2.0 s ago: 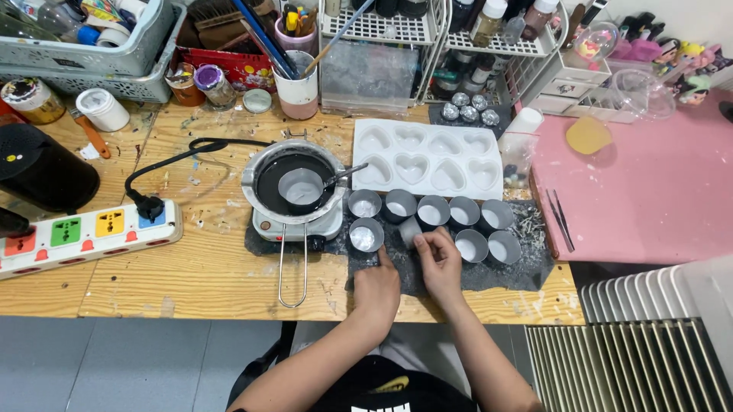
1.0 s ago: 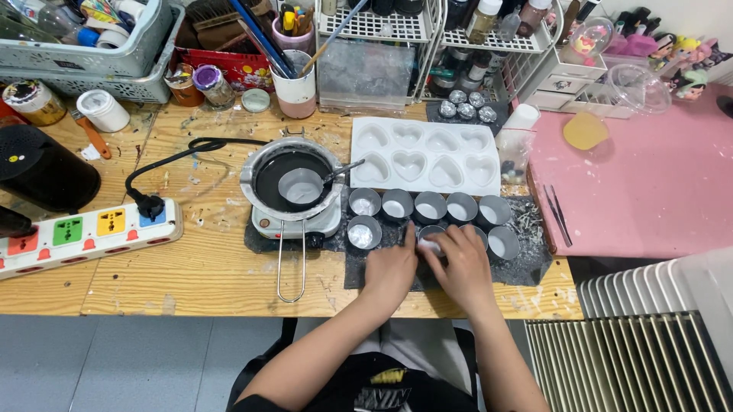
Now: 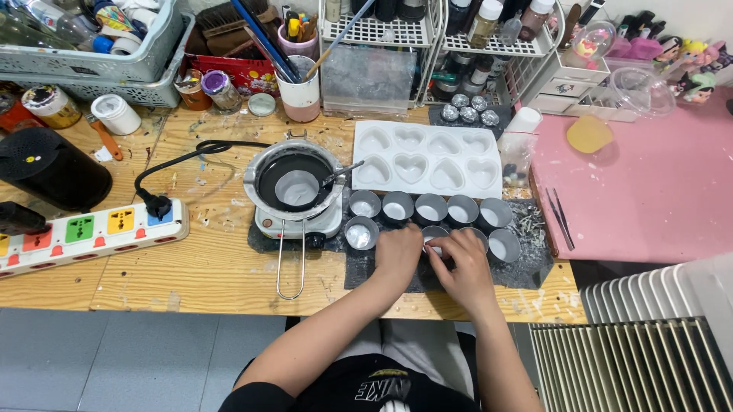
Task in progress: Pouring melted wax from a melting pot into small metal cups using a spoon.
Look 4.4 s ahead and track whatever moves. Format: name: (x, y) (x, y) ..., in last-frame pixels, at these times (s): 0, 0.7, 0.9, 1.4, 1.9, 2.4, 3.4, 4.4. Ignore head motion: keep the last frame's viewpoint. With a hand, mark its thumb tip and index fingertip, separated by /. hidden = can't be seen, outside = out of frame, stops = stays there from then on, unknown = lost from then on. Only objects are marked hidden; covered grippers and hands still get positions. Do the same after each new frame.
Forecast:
small metal cup: (397, 207) (397, 207) (397, 207) (397, 203) (397, 200) (416, 181) (393, 205) (403, 244)
left hand: (409, 238)/(408, 240) (304, 168)/(303, 162) (293, 171)/(298, 158) (413, 269)/(407, 255) (400, 246)/(388, 221) (397, 250)/(387, 230) (411, 237)/(399, 212) (407, 265)/(399, 267)
right hand: (429, 251)/(432, 244) (435, 253)/(437, 249) (440, 250)/(441, 245) (399, 223)/(401, 213) (397, 215)/(402, 214) (424, 188)/(427, 190) (423, 221)/(430, 211) (398, 192)/(401, 190)

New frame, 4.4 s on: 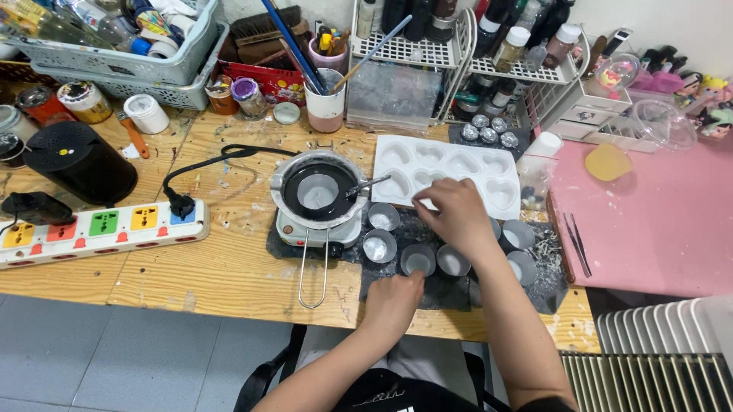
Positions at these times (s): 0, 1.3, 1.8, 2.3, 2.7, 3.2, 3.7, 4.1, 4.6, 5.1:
small metal cup: (418, 261) (415, 227) stops
small metal cup: (384, 217) (384, 217) (381, 213) (424, 256) (420, 259) (418, 258) (410, 257) stops
small metal cup: (379, 246) (379, 246) (377, 252) (388, 229) (384, 222) stops
left hand: (420, 282)/(412, 283) (422, 266)/(411, 246) (391, 270)/(387, 264) (393, 256)/(391, 246) (410, 264)/(403, 281) (395, 267)/(390, 261) (395, 263)/(386, 250) (417, 270)/(403, 243) (423, 277)/(406, 239) (443, 254)/(432, 215)
right hand: (418, 208)/(421, 207) (424, 240)/(423, 229) (394, 234)/(391, 225) (430, 280)/(431, 271) (429, 283)/(432, 277) (419, 282)/(422, 275) (442, 281)/(450, 265) (447, 270)/(450, 247) (423, 248)/(422, 228) (474, 259)/(490, 226)

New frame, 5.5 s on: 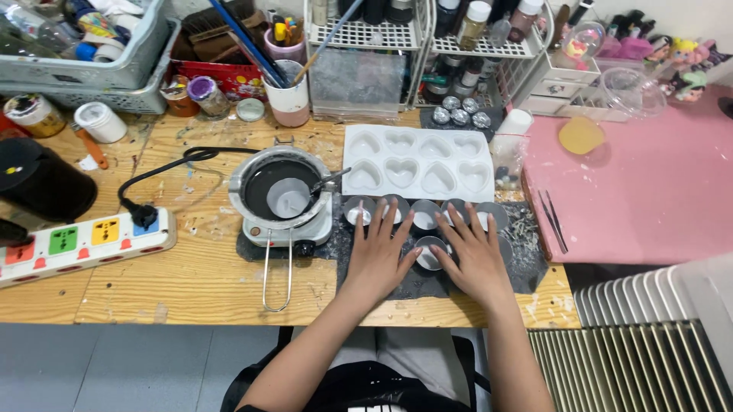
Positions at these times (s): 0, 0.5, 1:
left hand: (420, 253)/(411, 213) (305, 272)/(332, 276) (276, 257)/(303, 273)
right hand: (433, 249)/(437, 214) (365, 193)/(366, 168) (337, 154)/(326, 156)

